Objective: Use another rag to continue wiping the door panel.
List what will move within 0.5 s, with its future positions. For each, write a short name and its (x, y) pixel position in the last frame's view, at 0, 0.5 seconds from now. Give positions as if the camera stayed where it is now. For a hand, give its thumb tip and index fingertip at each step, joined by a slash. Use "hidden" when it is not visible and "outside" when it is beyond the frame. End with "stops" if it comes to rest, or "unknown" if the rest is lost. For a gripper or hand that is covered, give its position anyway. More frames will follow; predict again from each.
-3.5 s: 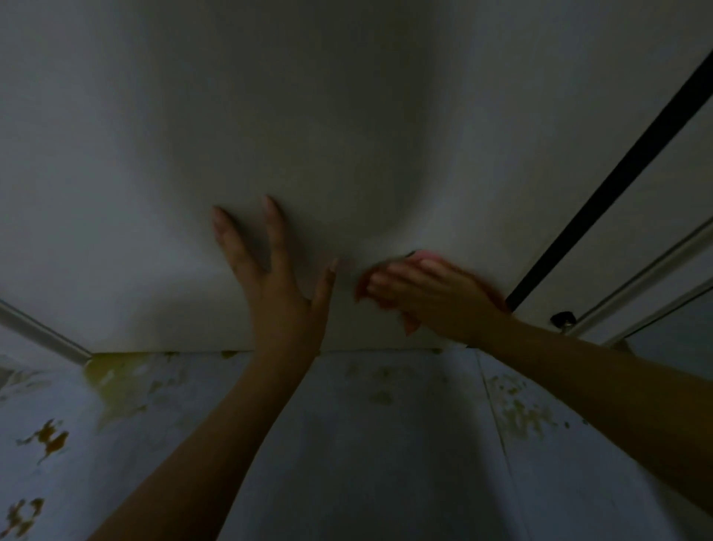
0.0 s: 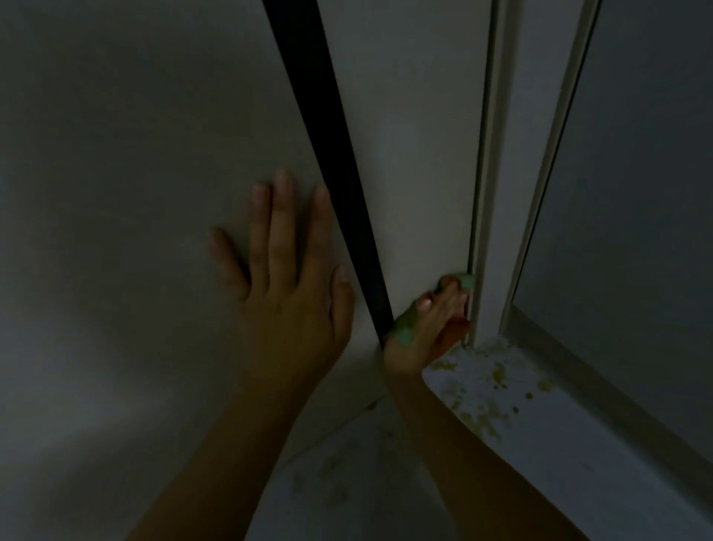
right hand: (401, 315)/(442, 276) (418, 284)/(450, 276)

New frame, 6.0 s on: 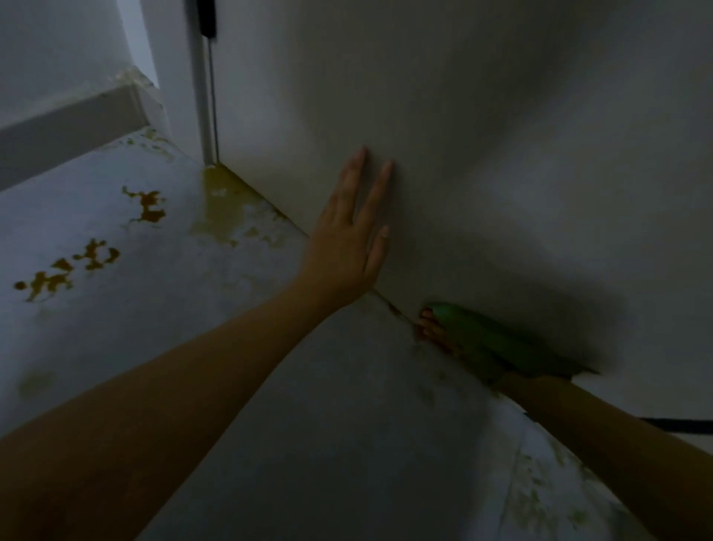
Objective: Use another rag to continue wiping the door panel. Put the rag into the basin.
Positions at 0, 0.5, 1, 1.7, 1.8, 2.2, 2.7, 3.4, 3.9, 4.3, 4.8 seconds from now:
red and green rag: hidden hidden (599, 485) (521, 419) (518, 397) (466, 318) (447, 155) hidden hidden hidden hidden

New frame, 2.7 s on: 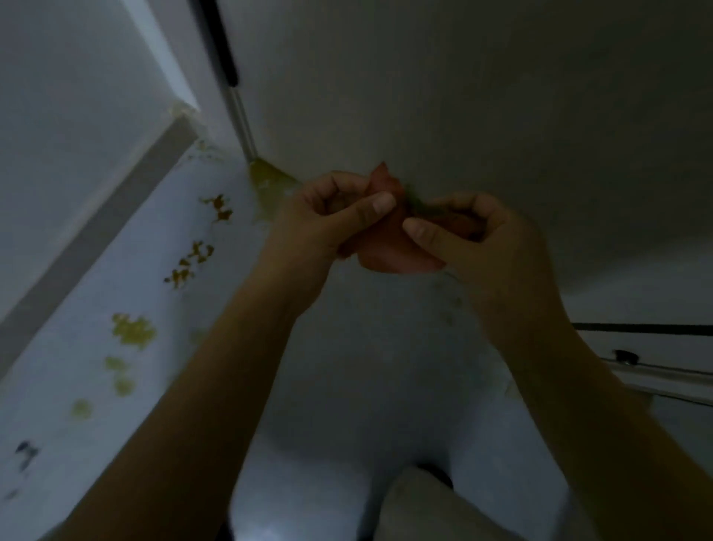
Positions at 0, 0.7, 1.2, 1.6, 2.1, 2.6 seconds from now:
red and green rag: (392, 232) hidden hidden hidden hidden outside

